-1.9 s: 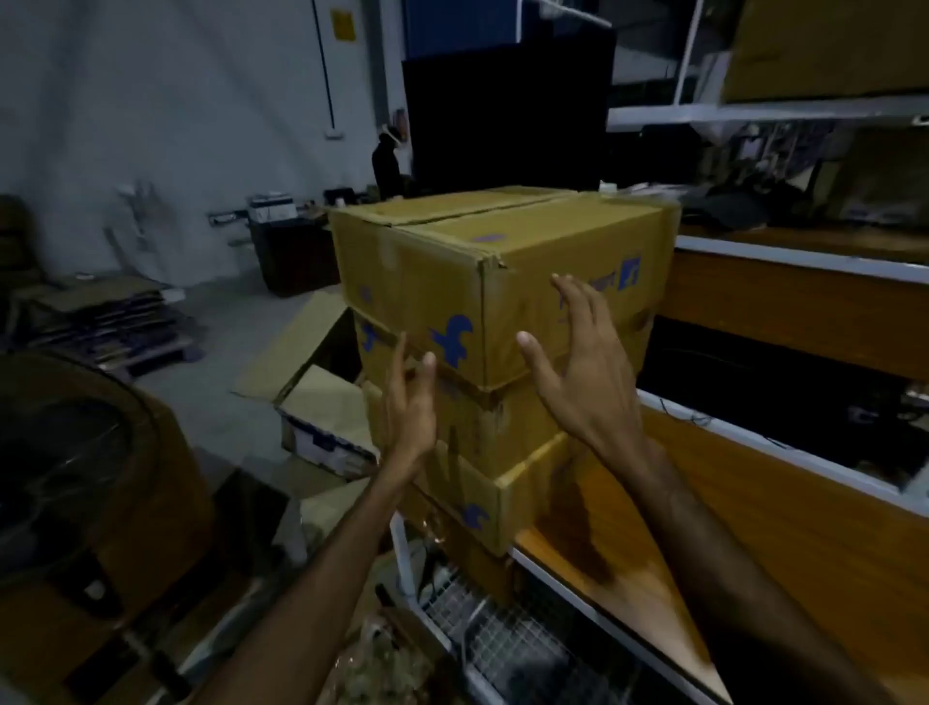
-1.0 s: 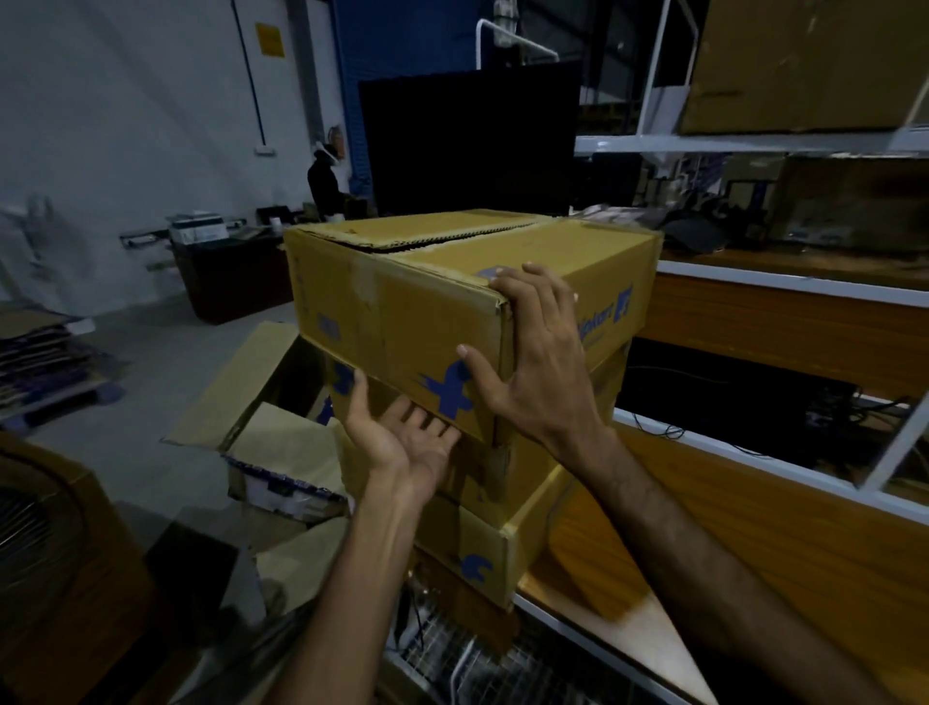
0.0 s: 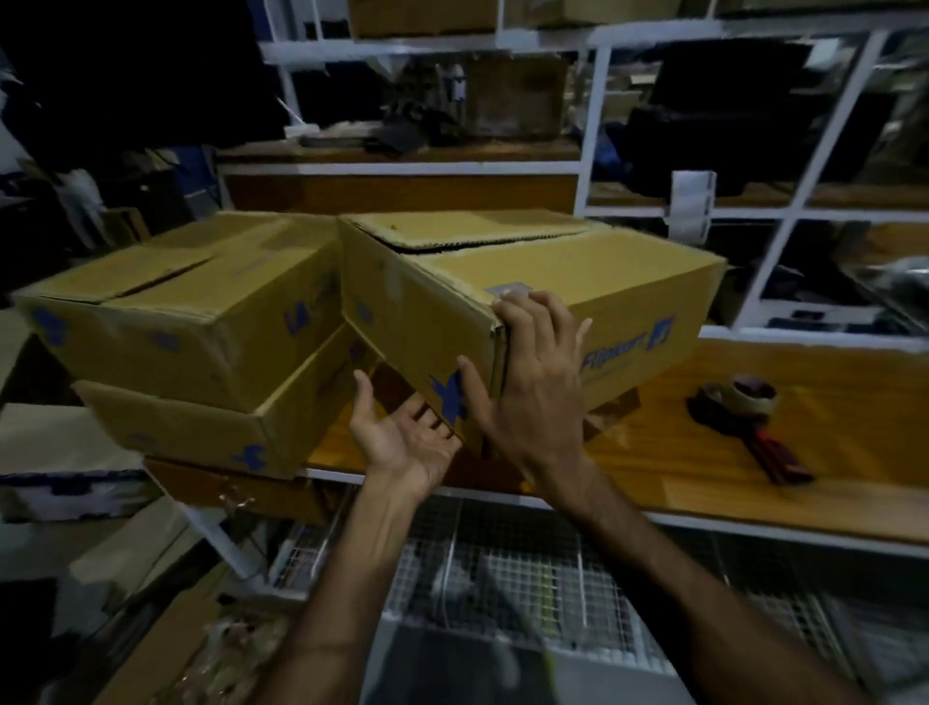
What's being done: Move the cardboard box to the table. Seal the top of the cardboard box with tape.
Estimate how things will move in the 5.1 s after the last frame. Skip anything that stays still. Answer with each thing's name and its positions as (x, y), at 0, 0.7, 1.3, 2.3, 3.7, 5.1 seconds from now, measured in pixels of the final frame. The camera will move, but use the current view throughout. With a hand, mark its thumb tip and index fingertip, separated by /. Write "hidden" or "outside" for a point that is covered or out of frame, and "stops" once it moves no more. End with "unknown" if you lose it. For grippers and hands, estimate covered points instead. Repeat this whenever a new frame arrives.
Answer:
brown Flipkart cardboard box: (523, 313) (519, 381) (513, 387) (576, 389) (600, 392) (600, 392)
red tape dispenser with tape roll: (749, 422) (749, 422) (749, 422) (752, 409) (817, 337) (670, 287)
left hand: (370, 366)/(449, 379) (404, 395)/(436, 421) (431, 394)/(428, 366) (688, 417)/(678, 387) (768, 394)/(752, 379) (594, 298)/(614, 324)
right hand: (467, 356)/(501, 309) (409, 463)/(422, 430) (610, 380)/(633, 389) (770, 425)/(767, 421) (815, 372)/(827, 350) (658, 327)/(665, 304)

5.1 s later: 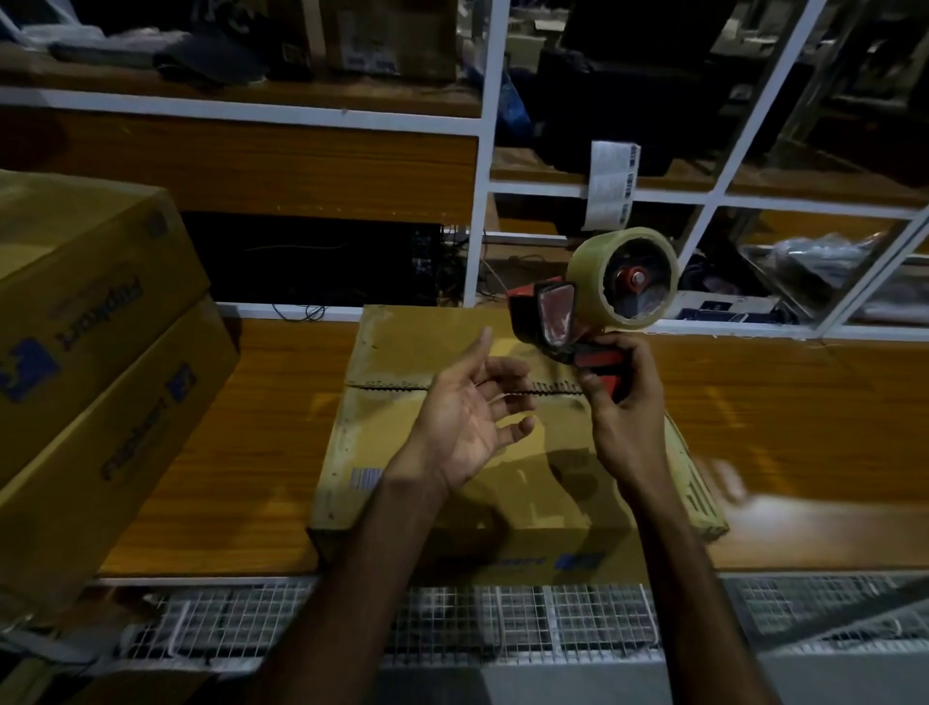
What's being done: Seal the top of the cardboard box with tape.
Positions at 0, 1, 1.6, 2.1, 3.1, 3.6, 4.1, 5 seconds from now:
red tape dispenser with tape roll: (598, 313) (406, 318) (434, 322) (426, 340) (422, 349) (427, 348) (584, 353) (686, 355)
left hand: (502, 343)/(529, 380) (342, 365)/(335, 388) (326, 367)/(319, 391) (343, 387)/(342, 409) (364, 401)/(374, 371) (362, 414)/(371, 372) (378, 409)/(376, 373) (716, 434)/(620, 379)
right hand: (585, 372)/(595, 343) (461, 370)/(445, 332) (482, 354)/(464, 328) (472, 378)/(460, 345) (475, 376)/(453, 348) (471, 375)/(448, 351) (607, 377)/(598, 346) (702, 396)/(693, 369)

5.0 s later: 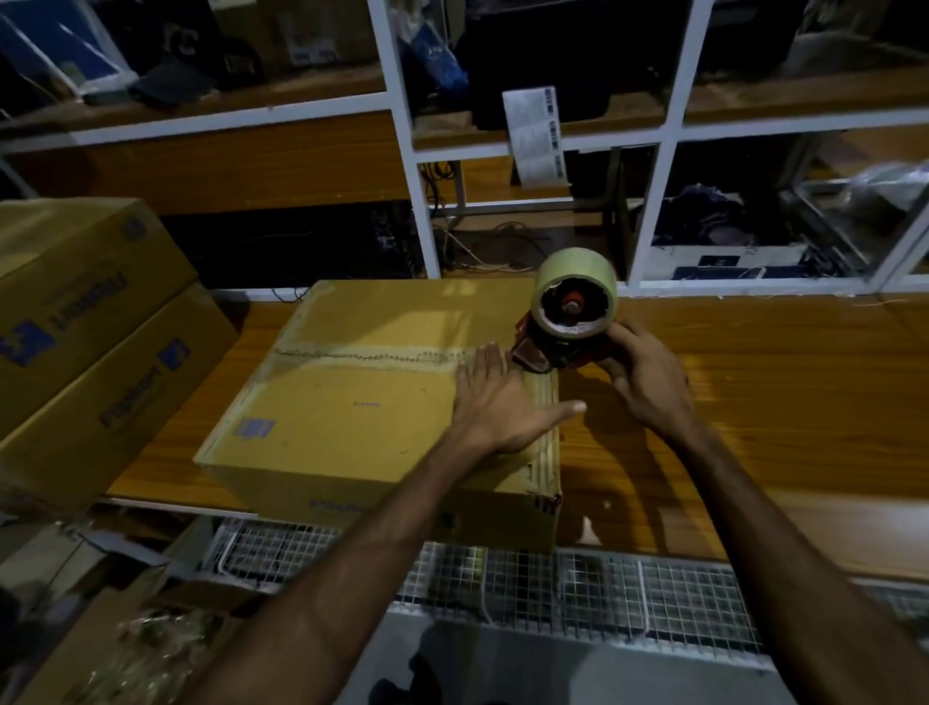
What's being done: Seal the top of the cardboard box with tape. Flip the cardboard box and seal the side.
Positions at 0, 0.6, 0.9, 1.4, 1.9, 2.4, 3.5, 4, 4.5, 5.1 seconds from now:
brown Flipkart cardboard box: (399, 404) (379, 394) (364, 386) (356, 379) stops
red tape dispenser with tape roll: (569, 317) (547, 321) (558, 321) (561, 358) (530, 359) (523, 350) (581, 386) (590, 391) (591, 392) (579, 404)
left hand: (580, 401)/(511, 345) (531, 393)/(493, 347) (508, 389)/(472, 341) (480, 387)/(450, 336) (482, 385)/(449, 336) (479, 389)/(451, 337) (470, 393)/(471, 341) (475, 397)/(486, 355) (499, 423)/(496, 367) (350, 348)/(346, 323)
right hand: (605, 361)/(591, 332) (586, 367)/(572, 335) (594, 369)/(586, 335) (603, 394)/(585, 357) (568, 398)/(557, 364) (558, 391)/(551, 360) (590, 422)/(591, 390) (586, 422)/(600, 397) (587, 421)/(610, 400) (423, 378)/(448, 347)

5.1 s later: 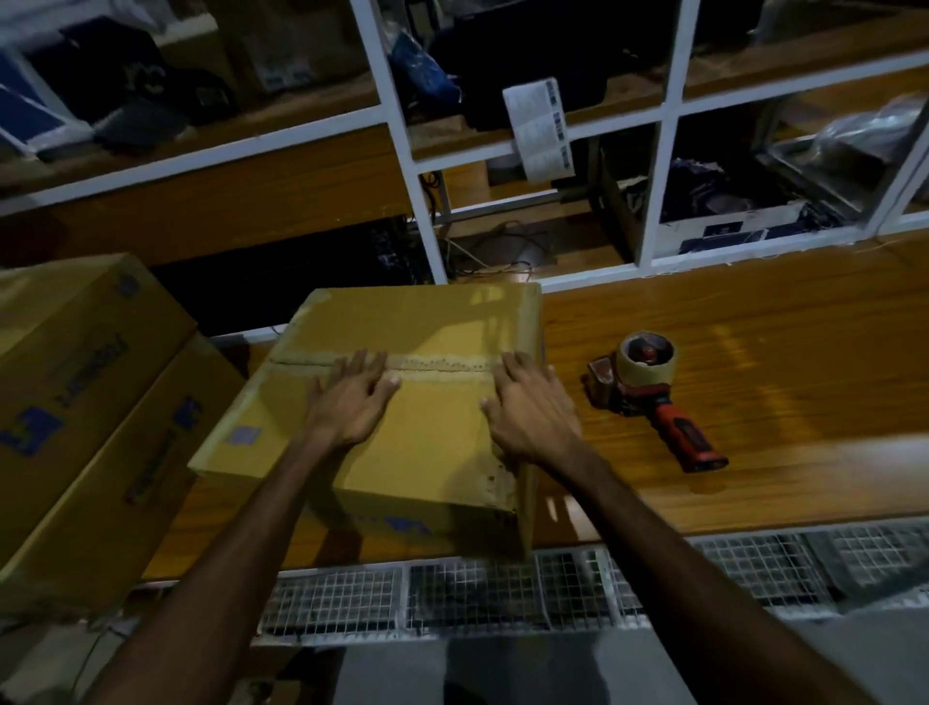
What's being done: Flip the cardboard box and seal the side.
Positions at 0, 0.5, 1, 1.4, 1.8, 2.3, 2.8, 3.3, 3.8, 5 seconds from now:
brown Flipkart cardboard box: (392, 410) (392, 410) (392, 410) (383, 413) (382, 414) (377, 413) (367, 418) (375, 416) (387, 398) (386, 392)
red tape dispenser with tape roll: (647, 392) (647, 392) (647, 392) (647, 392) (647, 392) (647, 392) (647, 392) (647, 392) (647, 392) (630, 369)
left hand: (394, 376)/(379, 350) (314, 360)/(271, 346) (283, 356)/(263, 363) (282, 355)/(267, 368) (339, 391)/(308, 368) (532, 430)/(514, 361) (418, 511)/(460, 443) (326, 521)/(357, 479) (369, 491)/(387, 452) (540, 371)/(536, 367)
right hand: (481, 393)/(496, 357) (336, 397)/(389, 363) (278, 393)/(318, 364) (437, 393)/(499, 361) (476, 347)/(496, 347) (504, 296)/(511, 308) (521, 348)/(532, 336) (490, 455)/(527, 431) (509, 425)/(534, 405) (619, 400)/(624, 375)

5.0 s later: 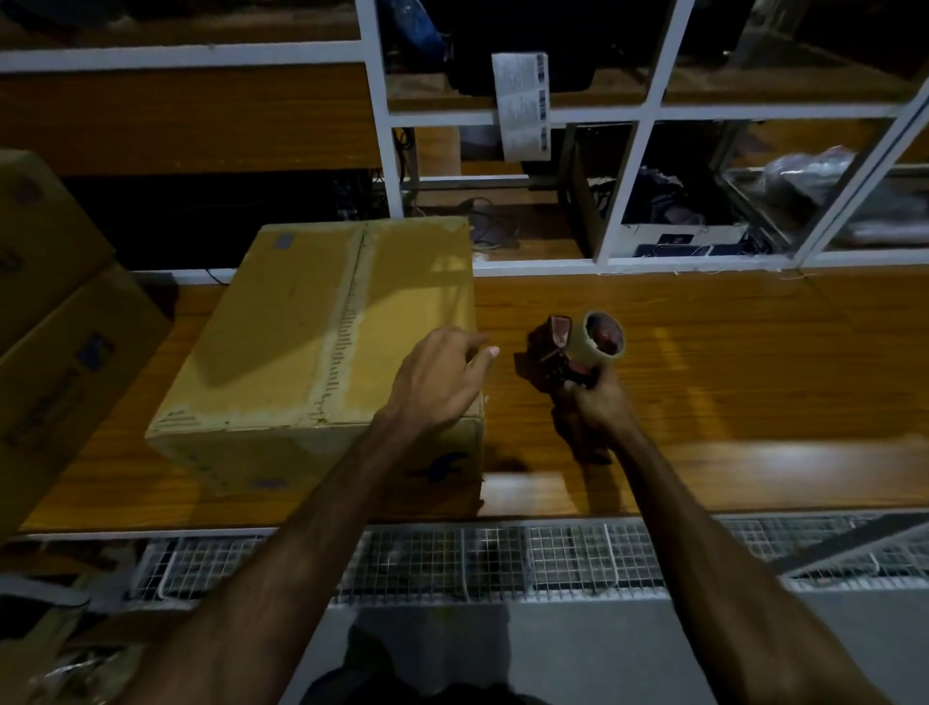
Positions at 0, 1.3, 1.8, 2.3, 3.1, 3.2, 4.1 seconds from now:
red tape dispenser with tape roll: (578, 356) (434, 256) (265, 301) (280, 315) (286, 350) (287, 354) (300, 357)
left hand: (495, 345)/(491, 342) (323, 310)/(337, 337) (173, 370)/(166, 385) (112, 414)/(85, 433) (166, 441)/(161, 462) (174, 443)/(170, 464) (189, 494)/(178, 493)
right hand: (564, 385)/(571, 361) (430, 327)/(425, 295) (280, 364)/(272, 342) (303, 381)/(283, 337) (300, 410)/(291, 381) (303, 413)/(292, 383) (316, 419)/(303, 392)

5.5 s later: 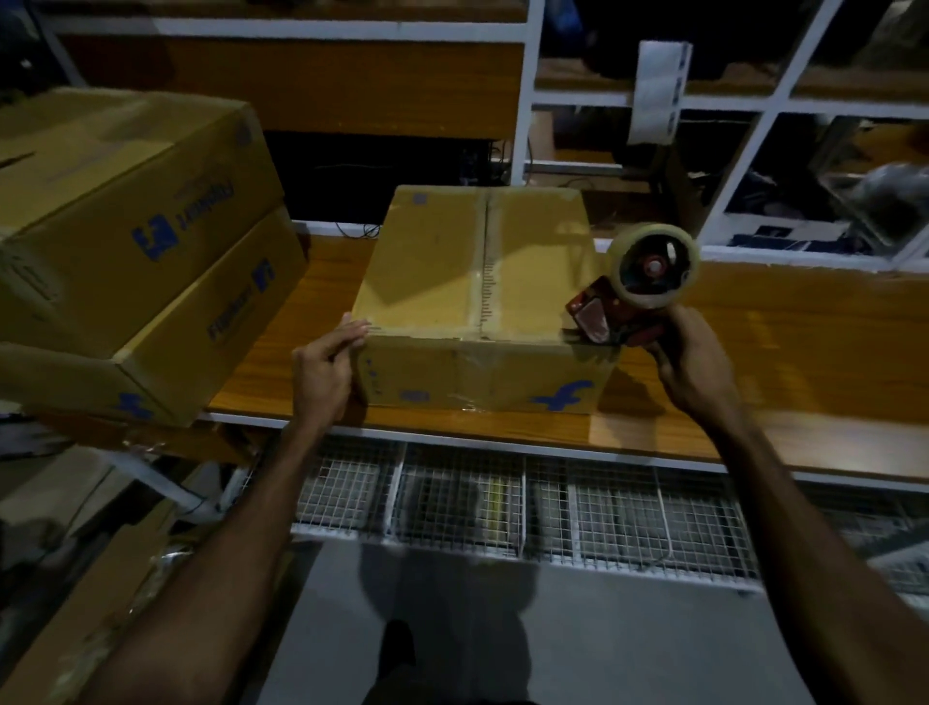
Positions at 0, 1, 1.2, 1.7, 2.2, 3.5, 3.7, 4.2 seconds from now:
red tape dispenser with tape roll: (636, 292) (666, 291) (719, 315) (702, 326) (662, 362) (658, 352) (658, 352) (682, 364)
left hand: (356, 350)/(367, 325) (507, 356)/(516, 330) (491, 356)/(505, 329) (474, 356)/(494, 331) (465, 351)/(479, 326) (574, 368)/(577, 344) (580, 358)/(580, 345) (575, 366)/(578, 348)
right hand: (649, 340)/(649, 314) (681, 340)/(680, 313) (730, 367)/(730, 347) (722, 366)/(723, 345) (693, 398)/(681, 366) (653, 382)/(661, 359) (649, 386)/(659, 368) (608, 367)/(596, 372)

